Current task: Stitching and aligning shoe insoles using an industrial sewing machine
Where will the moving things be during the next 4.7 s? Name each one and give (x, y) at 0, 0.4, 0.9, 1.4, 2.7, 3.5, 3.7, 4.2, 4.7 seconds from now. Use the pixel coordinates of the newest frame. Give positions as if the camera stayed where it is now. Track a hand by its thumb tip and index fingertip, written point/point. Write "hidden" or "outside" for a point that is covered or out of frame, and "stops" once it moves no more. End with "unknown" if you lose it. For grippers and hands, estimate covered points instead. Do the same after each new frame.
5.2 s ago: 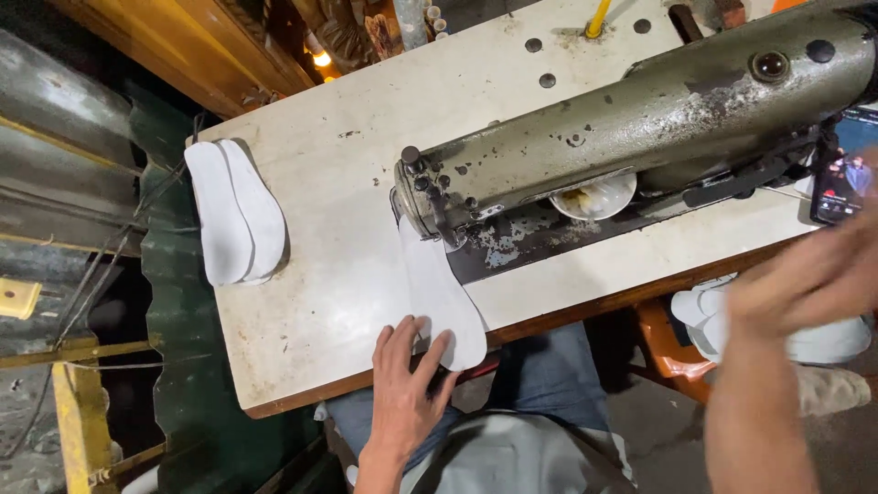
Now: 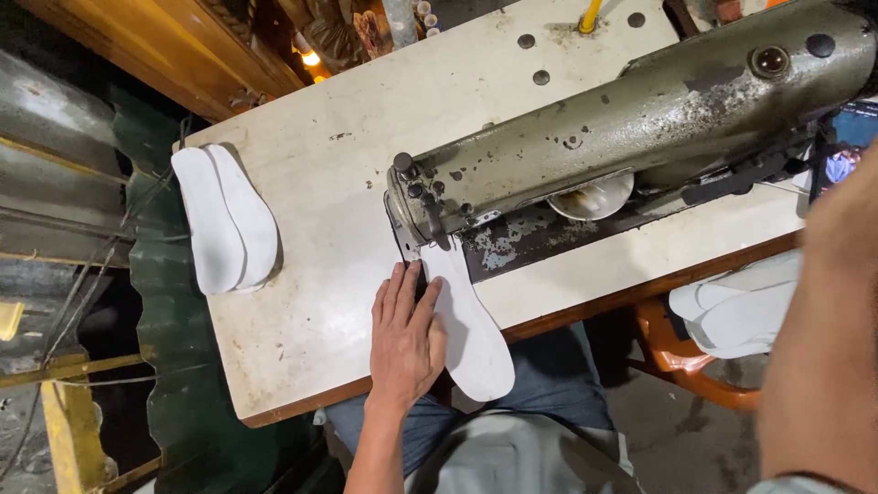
white shoe insole: (462, 314) (464, 313) (461, 306) (456, 297) (450, 275) (447, 262) (448, 260) (443, 252) (439, 243)
left hand: (432, 317)/(440, 281) (452, 312)/(439, 280) (450, 312)/(439, 282) (472, 337)/(450, 297) (476, 352)/(452, 301) (466, 341)/(439, 278) (462, 336)/(433, 273) (455, 324)/(425, 263) (458, 317)/(416, 257)
right hand: (865, 154)/(854, 166) (514, 321)/(483, 306) (502, 321)/(469, 304) (497, 323)/(474, 298) (501, 324)/(477, 299) (474, 321)/(470, 277) (472, 315)/(469, 272) (471, 315)/(469, 271) (465, 305)/(463, 271)

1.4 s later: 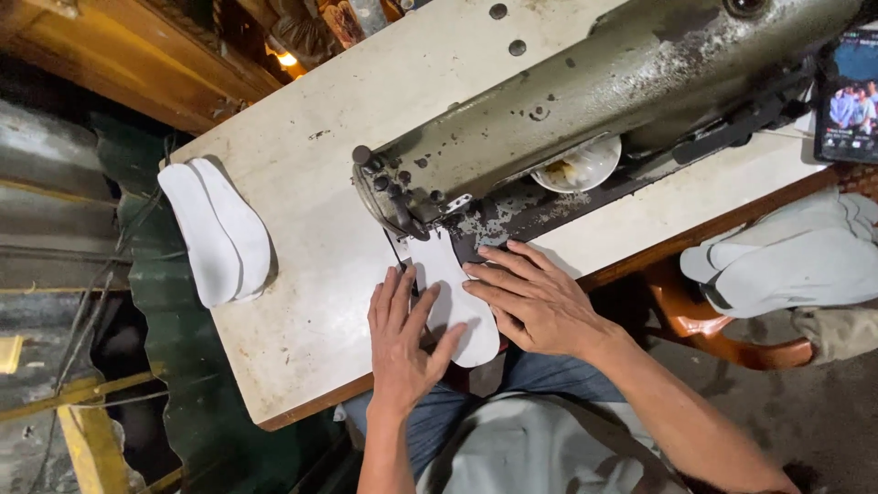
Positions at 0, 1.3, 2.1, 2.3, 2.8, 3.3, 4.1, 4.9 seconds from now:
white shoe insole: (444, 285) (436, 264) (432, 251) (433, 249) (427, 242) (423, 232) (413, 215) (400, 197)
left hand: (464, 324)/(438, 286) (471, 339)/(442, 289) (459, 328)/(425, 268) (456, 323)/(419, 264) (448, 312)/(411, 255) (450, 306)/(403, 249) (439, 295)/(396, 241) (431, 279)/(389, 225)
right hand: (490, 307)/(463, 284) (492, 308)/(465, 285) (466, 307)/(458, 264) (463, 302)/(455, 259) (462, 302)/(455, 257) (455, 293)/(450, 259) (453, 290)/(450, 269) (450, 293)/(443, 269)

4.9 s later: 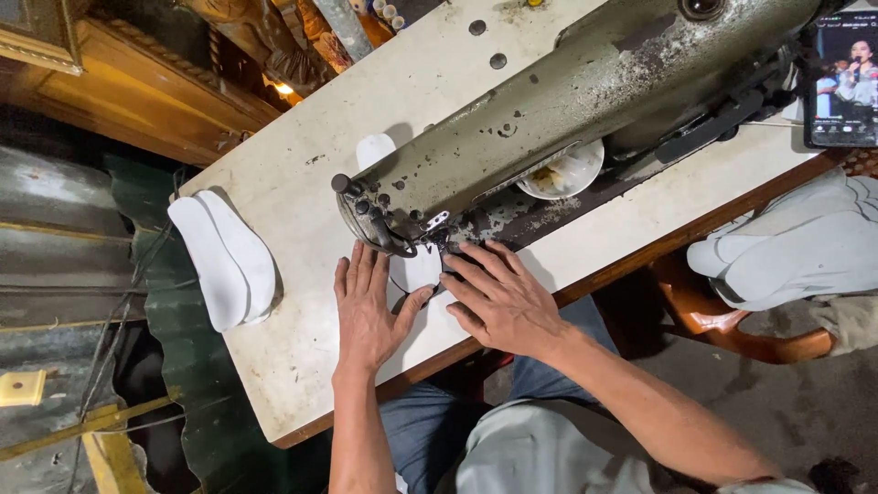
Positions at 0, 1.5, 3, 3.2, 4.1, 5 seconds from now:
white shoe insole: (395, 215) (366, 212) (376, 292) (386, 296) (400, 304) (418, 301)
left hand: (431, 292)/(387, 242) (421, 273)/(385, 238) (431, 323)/(406, 298) (426, 336)/(390, 311) (400, 369)/(379, 356) (425, 375)/(411, 359)
right hand: (447, 306)/(440, 282) (437, 310)/(435, 266) (446, 306)/(436, 256) stops

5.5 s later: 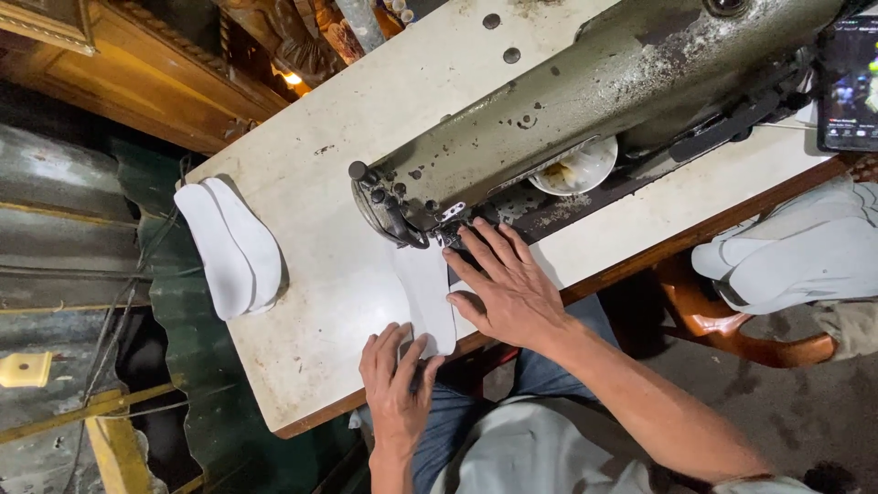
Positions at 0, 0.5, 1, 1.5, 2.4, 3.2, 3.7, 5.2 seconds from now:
white shoe insole: (427, 285) (429, 276) (436, 266) (435, 265) (434, 256) (473, 242) (480, 246) (326, 195)
white shoe insole: (811, 266) (811, 266) (811, 266) (811, 266) (811, 266) (811, 266) (830, 257) (643, 377)
left hand: (441, 358)/(423, 340) (457, 349)/(434, 323) (464, 339)/(438, 311) (467, 326)/(440, 298) (457, 307)/(434, 285) (446, 300)/(424, 282) (434, 292)/(398, 258) (429, 296)/(398, 263)
right hand: (450, 297)/(444, 250) (454, 293)/(446, 251) (455, 293)/(448, 251) (454, 293)/(449, 252) (456, 294)/(452, 257) (543, 353)/(545, 322) (736, 283)/(776, 275) (734, 411)/(693, 416)

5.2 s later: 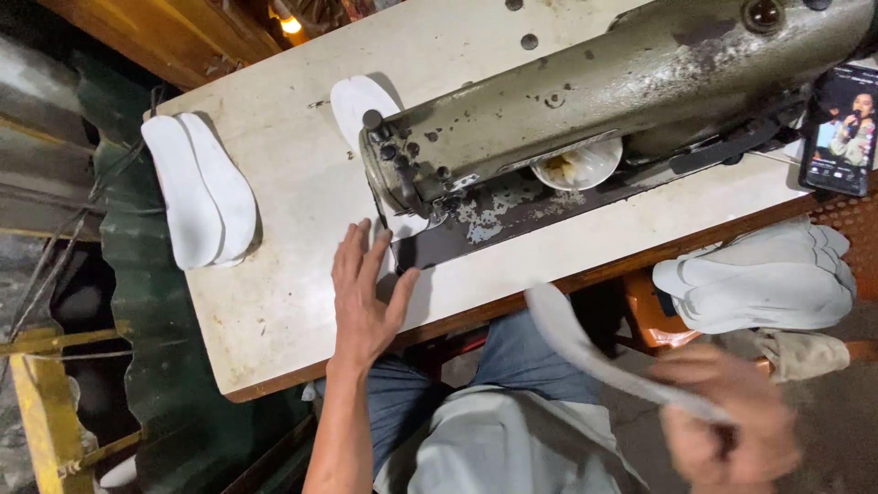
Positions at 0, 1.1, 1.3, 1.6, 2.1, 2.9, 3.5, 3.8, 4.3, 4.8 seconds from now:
white shoe insole: (377, 148) (377, 148) (377, 148) (377, 148) (342, 132) (284, 196) (193, 195) (191, 204) stops
white shoe insole: (624, 370) (427, 281) (428, 279) (425, 275) (423, 263) (412, 241) (416, 227) (407, 223) (422, 198) (419, 183)
left hand: (413, 271)/(387, 232) (395, 284)/(415, 253) (400, 276)/(416, 250) (383, 241)/(379, 206) (383, 221)/(376, 210) (237, 267)/(241, 255) (237, 252)/(229, 240) (397, 272)/(388, 240) (408, 261)/(397, 227) (419, 274)/(393, 208)
right hand: (700, 411)/(657, 413) (470, 337)/(462, 330) (463, 341)/(450, 331) (461, 342)/(441, 324) (445, 343)/(433, 304) (441, 316)/(433, 279) (427, 299)/(427, 264) (421, 291)/(429, 252) (427, 281)/(437, 253) (432, 280)/(432, 245)

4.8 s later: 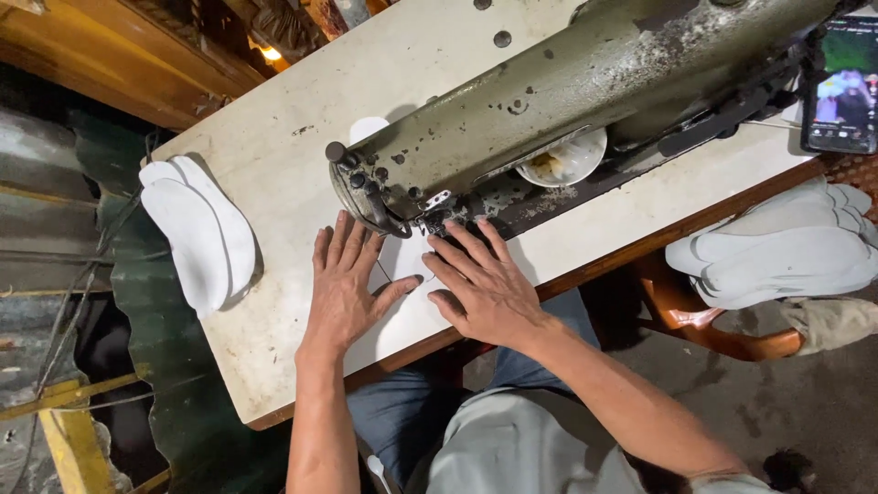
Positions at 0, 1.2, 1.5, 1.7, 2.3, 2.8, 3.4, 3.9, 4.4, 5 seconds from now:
white shoe insole: (392, 206) (377, 192) (363, 195) (357, 198) (331, 233) (355, 267) (400, 279) (406, 281) (409, 273) (406, 258)
left hand: (417, 287)/(384, 224) (413, 264)/(375, 229) (411, 263)/(377, 227) (411, 264)/(375, 228) (409, 275)/(376, 245) (421, 295)/(384, 268) (440, 318)/(424, 287) (429, 316)/(424, 281) (439, 317)/(408, 272) (437, 308)/(398, 255)
right hand: (427, 294)/(423, 259) (853, 32)/(852, 50) (818, 130)/(849, 100) (596, 243)/(602, 224) (434, 285)/(435, 249) (434, 285)/(436, 250) (443, 278)/(439, 249) (443, 287)/(433, 262) (437, 288)/(432, 269) (437, 290)/(431, 271)

